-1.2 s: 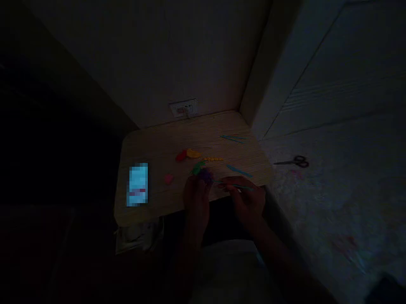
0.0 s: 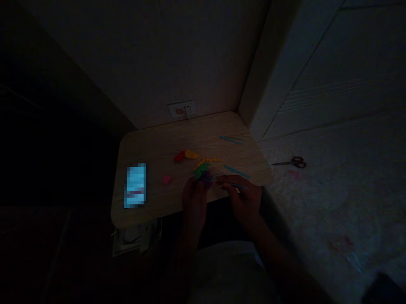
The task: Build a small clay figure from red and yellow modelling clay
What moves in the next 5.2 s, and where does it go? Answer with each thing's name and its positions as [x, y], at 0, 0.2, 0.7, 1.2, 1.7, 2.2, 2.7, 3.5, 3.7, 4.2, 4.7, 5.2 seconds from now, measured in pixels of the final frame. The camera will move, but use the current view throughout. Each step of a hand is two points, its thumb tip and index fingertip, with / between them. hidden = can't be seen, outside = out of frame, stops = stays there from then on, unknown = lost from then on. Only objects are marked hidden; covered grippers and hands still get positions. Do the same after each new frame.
purple and green clay grape bunch: [204, 175] [203, 175] [198, 176] [202, 179] [196, 179] stops
thin green sculpting tool: [232, 187] [231, 183] [246, 161] [239, 157] stops
pink clay piece: [167, 179] [167, 179] [167, 179] [167, 179] [167, 179] [167, 179] [167, 181] [190, 173] [200, 167] [197, 172] [192, 178] [185, 184]
left hand: [203, 182]/[200, 177] [201, 181]/[200, 176] [193, 180]/[196, 175] [203, 186]/[195, 175] [172, 193]/[169, 189] [174, 189]/[166, 179] [171, 182]/[168, 178] [194, 174]/[190, 175] [185, 176]/[190, 167] [200, 177]/[196, 166] [194, 180]/[194, 169] [192, 178]/[186, 180]
right hand: [223, 184]/[216, 185] [224, 181]/[219, 183] [244, 157]/[244, 161] [239, 157]/[241, 156] [239, 159]/[245, 155] [248, 157]/[251, 155] [235, 159]/[235, 159] [188, 180]/[183, 170] [198, 170]/[197, 165] [196, 169]/[195, 175] [195, 177]/[196, 182] [188, 187]/[197, 186]

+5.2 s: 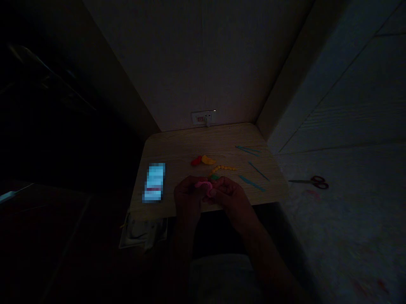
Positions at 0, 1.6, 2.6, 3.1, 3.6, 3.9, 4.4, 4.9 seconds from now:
left hand: [212, 182]/[205, 183] [205, 182]/[203, 183] [215, 194]/[215, 169] unknown
right hand: [208, 190]/[214, 190] [216, 181]/[219, 186] [189, 201]/[189, 175] [222, 180]/[225, 144] [188, 206]/[172, 191] [230, 178]/[225, 185] [231, 151]/[243, 167] [202, 161]/[201, 160]

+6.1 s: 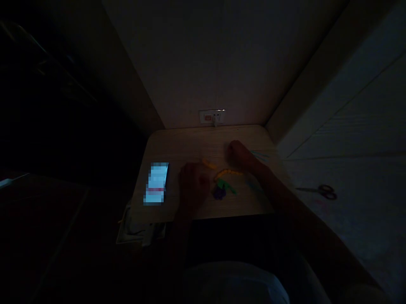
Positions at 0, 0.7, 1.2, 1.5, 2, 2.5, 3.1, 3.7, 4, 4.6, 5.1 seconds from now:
yellow clay lump: [207, 163] [205, 165] [251, 195] hidden hidden hidden [248, 182] [237, 189] [238, 190] [241, 188] [242, 189]
left hand: [206, 175]/[204, 164] [197, 163]/[192, 163] [244, 198]/[241, 181] [218, 202]/[230, 173] [220, 192]/[229, 177] [224, 196]/[230, 192] [230, 186]/[226, 180] [229, 186]/[226, 188] [229, 184]/[227, 185] [230, 186]/[227, 184] [230, 187]/[226, 189]
right hand: [228, 151]/[226, 153] [250, 142]/[248, 141] [262, 181]/[240, 160] [240, 203]/[227, 168] [257, 175]/[248, 177] [263, 162]/[263, 187] [235, 183]/[236, 173] [231, 189]/[234, 186] [234, 187]/[235, 181] [240, 184]/[243, 180] [239, 185]/[243, 181]

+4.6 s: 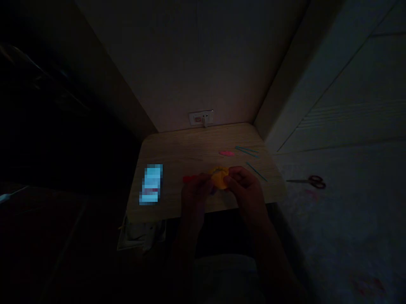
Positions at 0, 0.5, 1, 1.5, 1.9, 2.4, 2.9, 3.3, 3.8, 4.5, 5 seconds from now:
yellow clay lump: [219, 179] [220, 180] [222, 178] [220, 182] [220, 182] [220, 183] [219, 186] [217, 181] [222, 180] [206, 186] [219, 183]
left hand: [214, 180]/[214, 179] [215, 181]/[213, 184] [216, 181]/[214, 177] [219, 184]/[218, 179] [223, 188]/[217, 174] [221, 189]/[215, 180] [220, 187]/[213, 186] [218, 183]/[210, 181] [217, 187]/[212, 177] [216, 190]/[206, 187] [219, 189]/[214, 182]
right hand: [223, 177]/[227, 174] [222, 178]/[227, 175] [226, 175]/[228, 173] [225, 176]/[215, 182] [221, 180]/[222, 176] [218, 187]/[222, 179] [218, 185]/[221, 183] [217, 183]/[217, 178] [221, 180]/[223, 174] [219, 187]/[214, 191] [216, 184]/[217, 180]

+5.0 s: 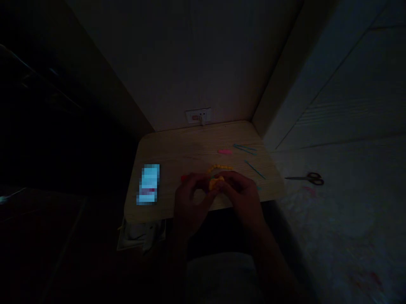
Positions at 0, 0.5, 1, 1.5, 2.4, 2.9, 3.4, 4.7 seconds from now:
left hand: [216, 188]/[211, 181] [214, 186]/[211, 185] [208, 182]/[209, 181] [213, 187]/[206, 178] [218, 189]/[213, 182] [217, 187]/[210, 185] [207, 182]/[209, 179] [220, 191]/[210, 191]
right hand: [213, 183]/[214, 179] [214, 185]/[216, 183] [215, 185]/[218, 192] [217, 185]/[215, 175] [216, 187]/[215, 178] [213, 186]/[216, 184] [224, 178]/[220, 177] [216, 188]/[218, 188]

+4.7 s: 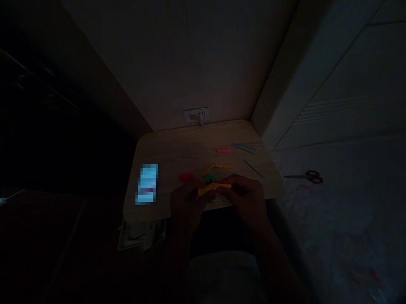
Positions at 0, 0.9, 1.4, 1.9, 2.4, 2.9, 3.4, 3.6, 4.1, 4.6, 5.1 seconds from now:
yellow clay lump: [214, 187] [213, 180] [214, 179] [216, 183] [213, 179] [215, 179] [217, 186] [218, 183] [218, 184] [216, 180] [213, 182]
left hand: [218, 190]/[209, 190] [218, 188]/[211, 176] [215, 185]/[209, 177] [216, 187]/[212, 184] [209, 183]/[203, 178] [214, 183]/[207, 179] [216, 191]/[214, 180] [217, 188]/[210, 181] [214, 186]/[209, 185] [205, 179]/[205, 178] [220, 186]/[210, 177]
right hand: [215, 187]/[216, 187] [208, 190]/[211, 174] [216, 183]/[216, 175] [215, 185]/[216, 181] [222, 177]/[219, 175] [213, 187]/[214, 175] [213, 192]/[214, 184] [215, 189]/[218, 183] [216, 184]/[218, 187] [223, 175]/[218, 179] [214, 186]/[214, 181]

